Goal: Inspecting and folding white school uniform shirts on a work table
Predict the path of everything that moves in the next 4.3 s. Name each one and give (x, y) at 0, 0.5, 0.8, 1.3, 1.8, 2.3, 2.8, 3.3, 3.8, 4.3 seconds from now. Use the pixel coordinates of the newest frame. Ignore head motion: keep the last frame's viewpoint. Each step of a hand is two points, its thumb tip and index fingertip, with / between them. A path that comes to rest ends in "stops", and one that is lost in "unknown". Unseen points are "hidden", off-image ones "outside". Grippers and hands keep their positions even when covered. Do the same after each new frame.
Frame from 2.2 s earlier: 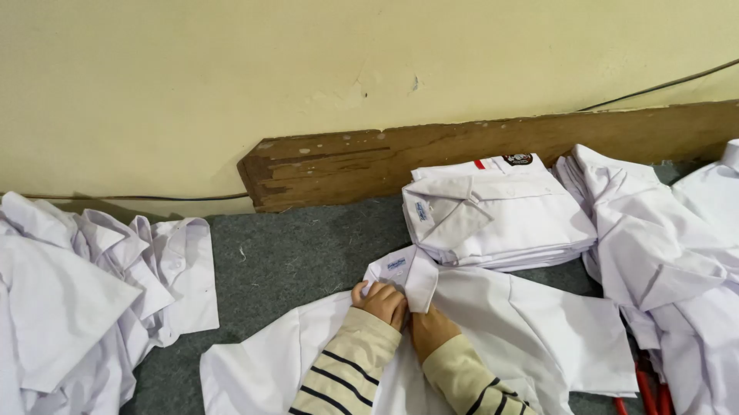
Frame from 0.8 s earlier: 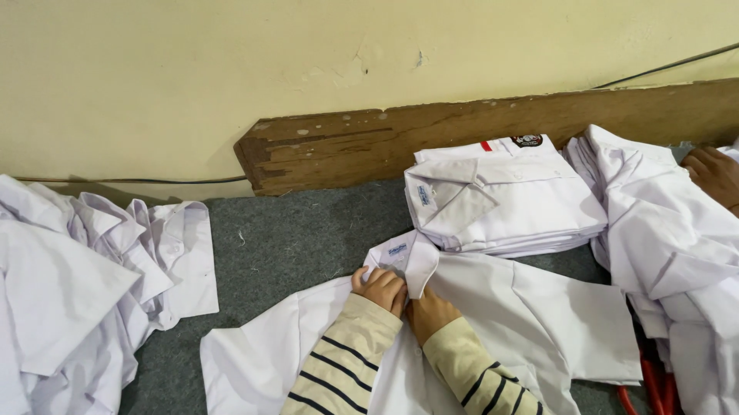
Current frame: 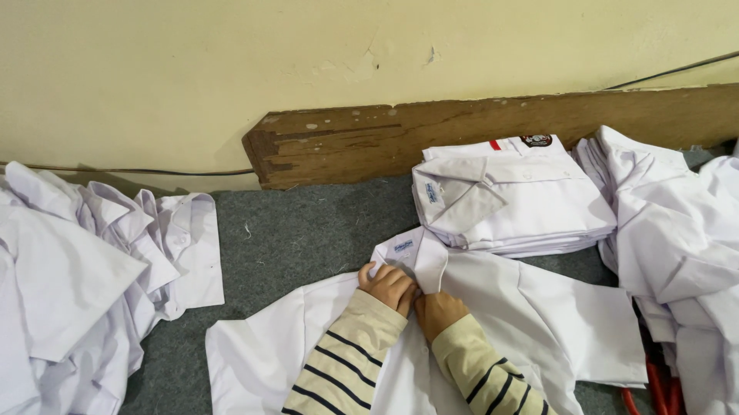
left hand: (412, 285)/(409, 291) (413, 305)/(413, 291) (416, 298)/(413, 288) (416, 304)/(407, 286) (409, 301)/(401, 285) (409, 302)/(407, 287) (406, 301)/(401, 284) (406, 303)/(402, 284) (408, 304)/(403, 286) (415, 305)/(415, 276)
right hand: (419, 299)/(428, 309) (422, 298)/(428, 298) (426, 306)/(429, 299) (424, 304)/(431, 294) (422, 309)/(426, 288) (417, 306)/(426, 294) (422, 308)/(428, 291) (426, 306)/(428, 291) (430, 305)/(430, 295) (432, 307)/(430, 297)

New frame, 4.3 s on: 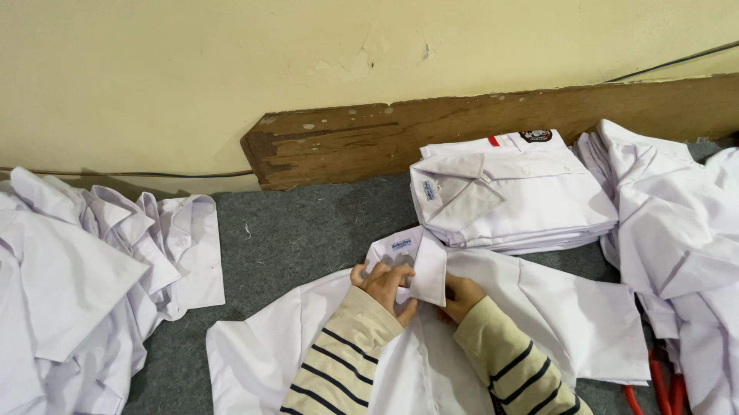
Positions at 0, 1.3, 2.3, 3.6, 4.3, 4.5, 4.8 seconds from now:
left hand: (413, 303)/(413, 274) (441, 295)/(423, 309) (381, 264)/(387, 254) (370, 258)/(370, 255) (391, 292)/(402, 278) (385, 294)/(401, 280) (383, 301)/(408, 276)
right hand: (431, 305)/(429, 295) (457, 264)/(460, 266) (406, 302)/(416, 297) (410, 302)/(421, 303) (440, 287)/(445, 265) (445, 285)/(450, 283) (451, 280)/(456, 278)

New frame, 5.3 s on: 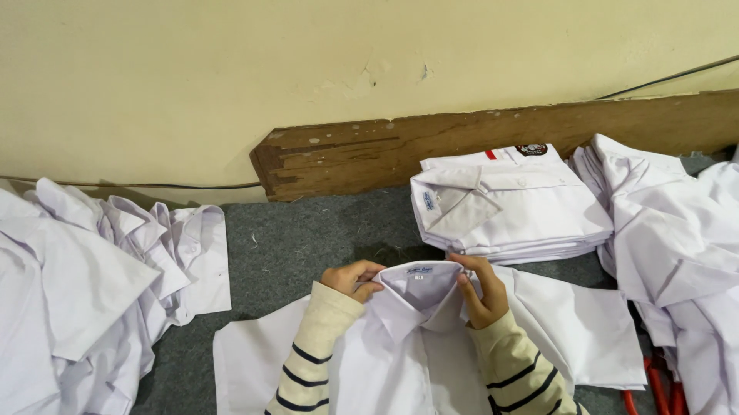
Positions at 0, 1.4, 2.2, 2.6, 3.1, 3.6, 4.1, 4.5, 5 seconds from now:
left hand: (383, 286)/(386, 269) (389, 270)/(377, 258) (439, 308)/(424, 308) (436, 303)/(420, 307) (399, 272)/(382, 250) (397, 273)/(383, 273) (380, 268)/(384, 265) (379, 271)/(379, 273) (392, 273)/(385, 278)
right hand: (465, 274)/(454, 254) (463, 263)/(460, 263) (461, 261)/(456, 264) (457, 266)/(450, 258) (455, 269)/(454, 263) (453, 272)/(453, 267) (452, 270)/(450, 265) (447, 271)/(445, 269) (448, 271)/(447, 271)

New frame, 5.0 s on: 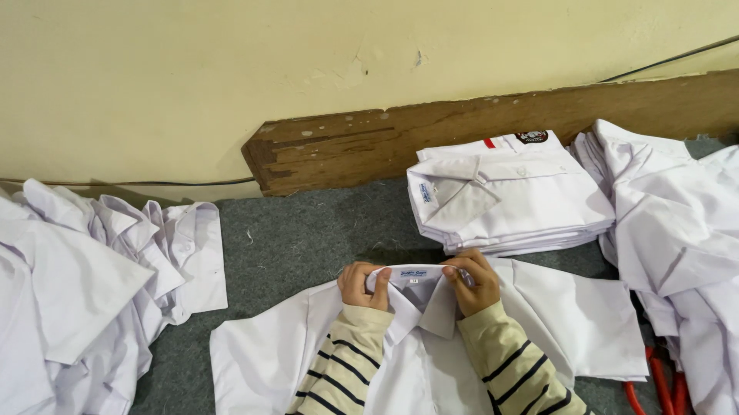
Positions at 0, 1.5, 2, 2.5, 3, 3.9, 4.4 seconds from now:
left hand: (388, 269)/(381, 274) (346, 279)/(340, 268) (360, 287)/(360, 271) (362, 288)/(370, 273) (368, 292)/(368, 285) (373, 301)/(368, 298) (374, 305)/(368, 303)
right hand: (445, 266)/(444, 266) (483, 261)/(489, 253) (477, 271)/(474, 257) (478, 271)/(473, 259) (483, 265)/(480, 266) stops

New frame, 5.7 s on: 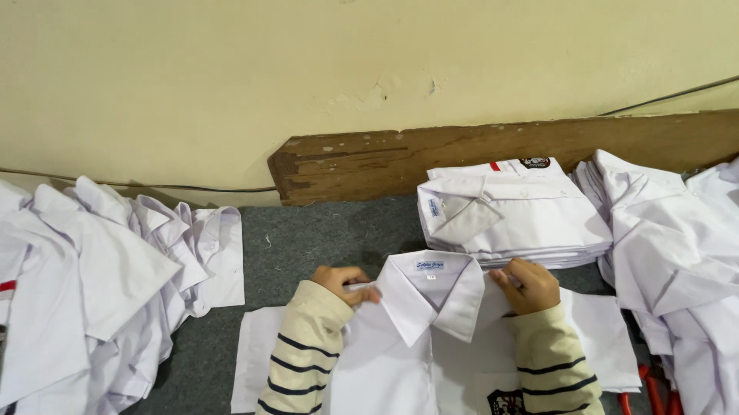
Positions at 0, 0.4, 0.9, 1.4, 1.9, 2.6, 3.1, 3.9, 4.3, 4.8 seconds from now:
white short-sleeved uniform shirt with pocket badge: (431, 369) (436, 398) outside (448, 318) (426, 311) (421, 289) (419, 287) (417, 287) (417, 289) (423, 288)
left hand: (376, 296)/(366, 286) (349, 301)/(329, 297) outside (299, 128)/(281, 138) (394, 244)/(394, 239) (407, 247)/(407, 240) (410, 247)/(408, 239) (407, 247)/(399, 240) (413, 251)/(402, 237) (416, 247)/(407, 239)
right hand: (494, 270)/(509, 282) (518, 309)/(530, 288) outside (568, 99)/(584, 105) (440, 240)/(443, 237) (413, 249)/(420, 239) (415, 247)/(417, 237) (414, 250)/(414, 235) (421, 250)/(416, 241) (429, 249)/(419, 232)

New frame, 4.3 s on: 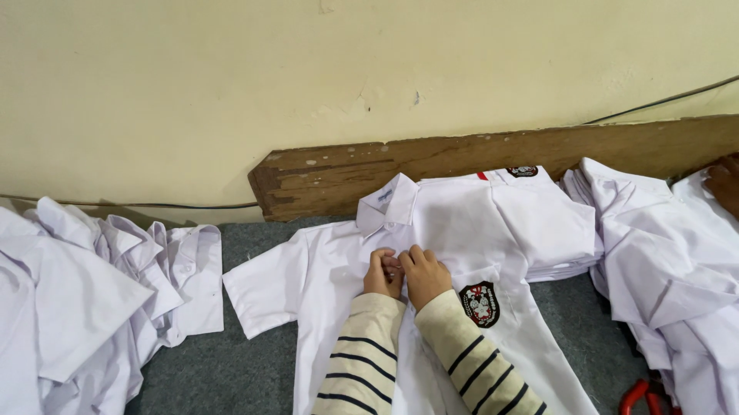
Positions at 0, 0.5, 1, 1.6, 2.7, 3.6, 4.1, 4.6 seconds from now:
right hand: (410, 269)/(405, 259) (418, 268)/(409, 251) (418, 272)/(414, 259) (425, 269)/(422, 256) (416, 268)/(415, 262) stops

